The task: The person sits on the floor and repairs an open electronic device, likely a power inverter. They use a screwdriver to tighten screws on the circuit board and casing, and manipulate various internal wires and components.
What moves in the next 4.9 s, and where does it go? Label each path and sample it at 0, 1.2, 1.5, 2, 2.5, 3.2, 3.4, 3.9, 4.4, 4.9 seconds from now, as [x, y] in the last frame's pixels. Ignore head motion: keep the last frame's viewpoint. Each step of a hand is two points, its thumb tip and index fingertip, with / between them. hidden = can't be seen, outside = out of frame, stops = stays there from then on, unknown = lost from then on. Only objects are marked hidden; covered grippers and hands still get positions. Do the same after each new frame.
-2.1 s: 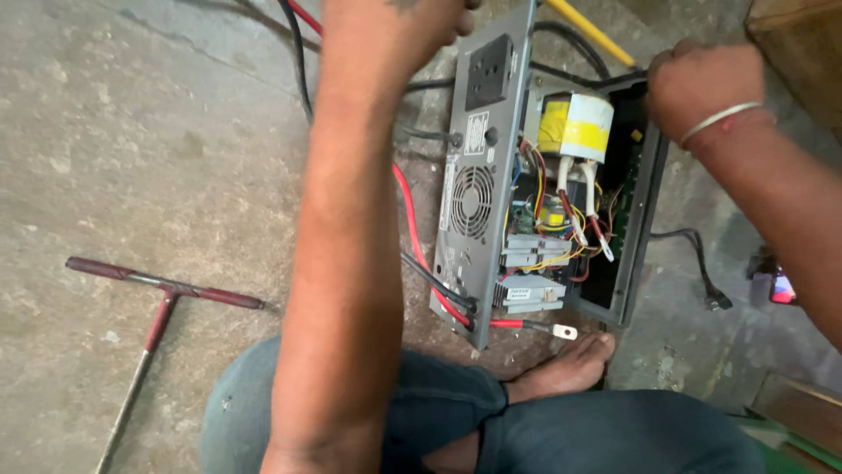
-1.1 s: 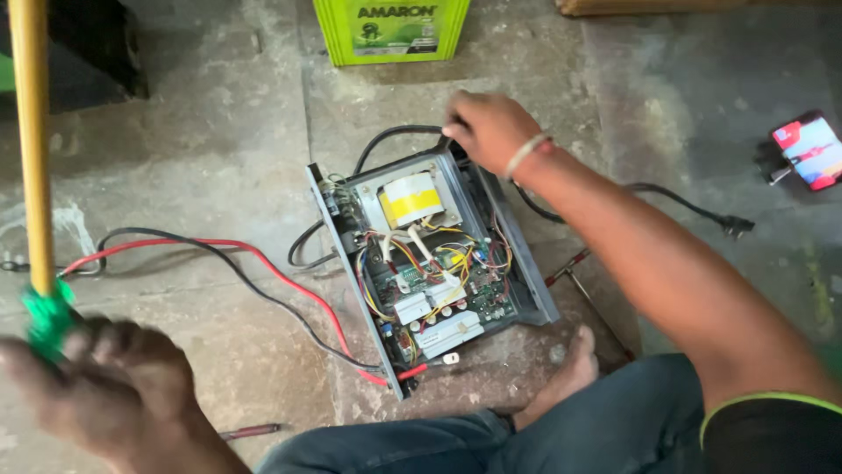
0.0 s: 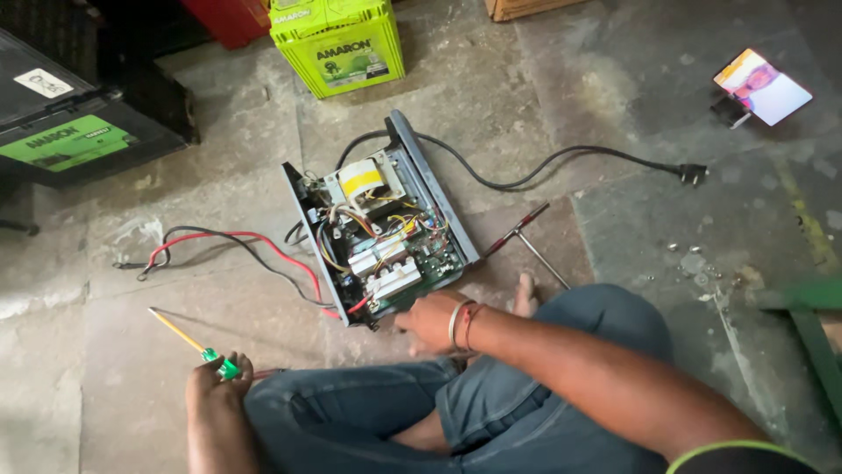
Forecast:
open power inverter chassis: [379, 230] [379, 230] [379, 230] [379, 230] [379, 216] [378, 211] [372, 208] [381, 208] stops
gray inverter front panel with small green circuit board: [433, 188] [433, 188] [433, 188] [433, 188] [424, 176] [413, 176] [409, 172] [408, 169] [398, 168] [396, 165]
screwdriver with green handle and yellow shaft: [195, 345] [199, 306] stops
left hand: [219, 353]/[225, 351] [371, 117]/[367, 124] [368, 116]/[368, 123] [375, 158]/[371, 160] [443, 333]/[440, 340] [323, 264]/[316, 257] [288, 234]/[244, 231] [298, 233]/[294, 235] stops
right hand: [418, 354]/[412, 330] [414, 345]/[429, 339] [428, 362]/[419, 351] [426, 186]/[438, 178] [423, 212]/[439, 190] [412, 207]/[424, 182] [412, 202]/[428, 178] [416, 193]/[430, 174] [408, 192]/[424, 171] [413, 191]/[423, 175]

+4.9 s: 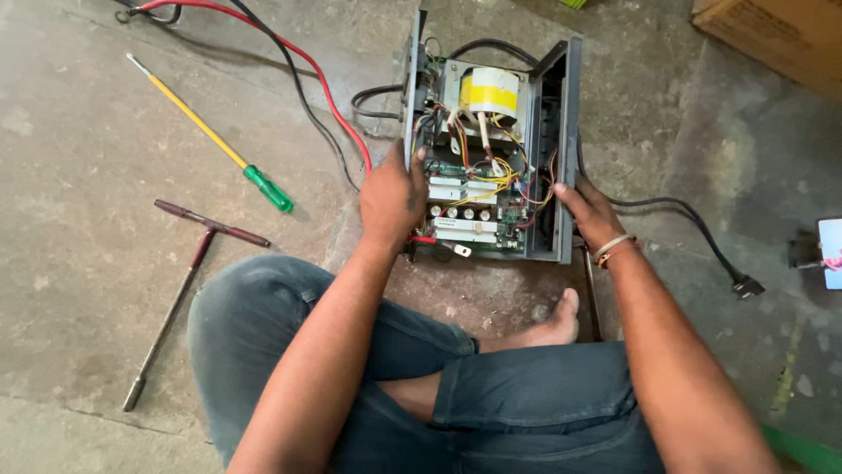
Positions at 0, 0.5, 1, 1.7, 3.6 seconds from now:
open power inverter chassis: [479, 161] [469, 163] [475, 157] [403, 152] [376, 183]
gray inverter front panel with small green circuit board: [566, 151] [559, 149] [561, 149] [486, 154] [486, 154]
screwdriver with green handle and yellow shaft: [213, 134] [213, 134] [213, 134] [213, 134] [479, 82]
left hand: [418, 153]/[404, 147] [416, 156]/[399, 149] [421, 153]/[404, 144] [429, 133]/[392, 126] [378, 78]/[387, 84]
right hand: [559, 189]/[561, 172] [556, 186]/[564, 163] [566, 184]/[561, 170] [471, 300]/[463, 293] [407, 58]/[405, 68]

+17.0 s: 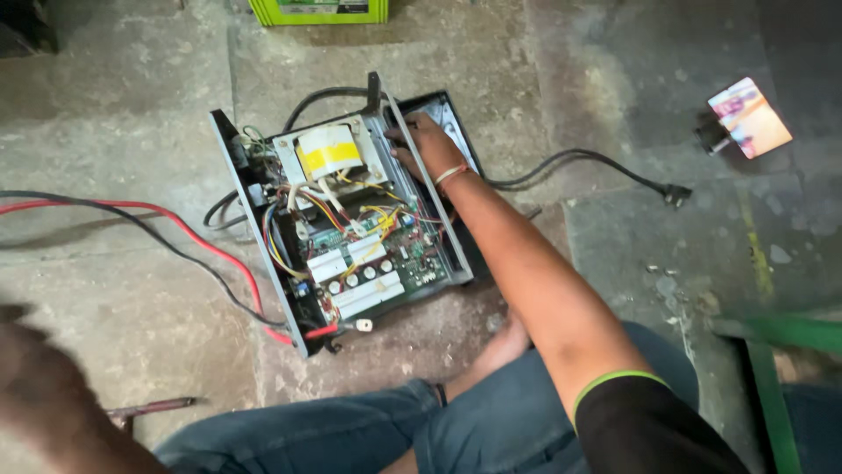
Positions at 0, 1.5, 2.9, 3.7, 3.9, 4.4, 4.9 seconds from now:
gray inverter front panel with small green circuit board: [450, 138] [457, 192] [443, 168] [472, 192] [466, 194] [463, 209] [473, 206]
screwdriver with green handle and yellow shaft: hidden [215, 315] [217, 402] stops
right hand: [396, 153]/[390, 136] [455, 338]/[455, 327] [468, 200]/[483, 183] [489, 217]/[504, 197] [485, 229]/[500, 204] [490, 261]/[498, 230] [482, 206]/[500, 193]

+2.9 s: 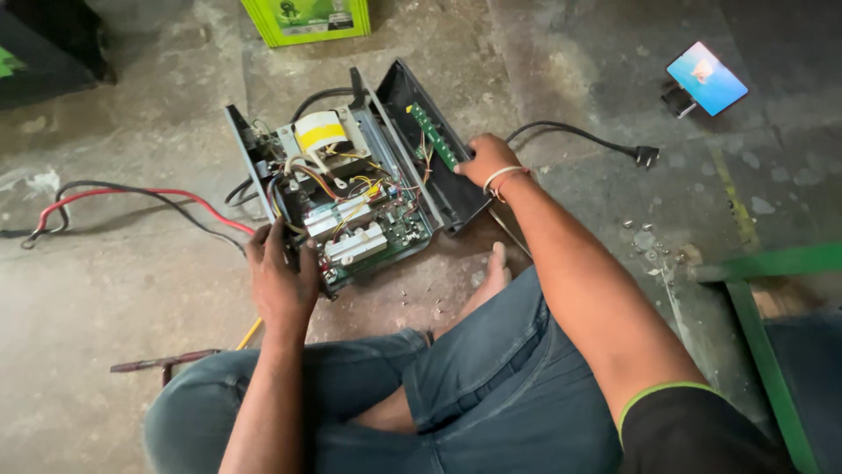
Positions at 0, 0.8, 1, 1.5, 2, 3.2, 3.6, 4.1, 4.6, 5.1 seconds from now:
gray inverter front panel with small green circuit board: [432, 145] [455, 159] [452, 163] [451, 176] [459, 172] [456, 177] stops
left hand: [310, 244]/[279, 219] [314, 246]/[276, 216] [366, 252]/[356, 231] [451, 272]/[435, 248] [461, 273]/[447, 253] [467, 279]/[455, 254] [468, 279]/[454, 254] [468, 280]/[454, 256] [440, 269]/[408, 250] [439, 265]/[421, 244]
right hand: [458, 170]/[471, 156] [475, 181]/[488, 164] [474, 192]/[487, 172] [480, 218]/[488, 195] [468, 172]/[485, 161] [466, 173]/[476, 146] [466, 188]/[480, 171] stops

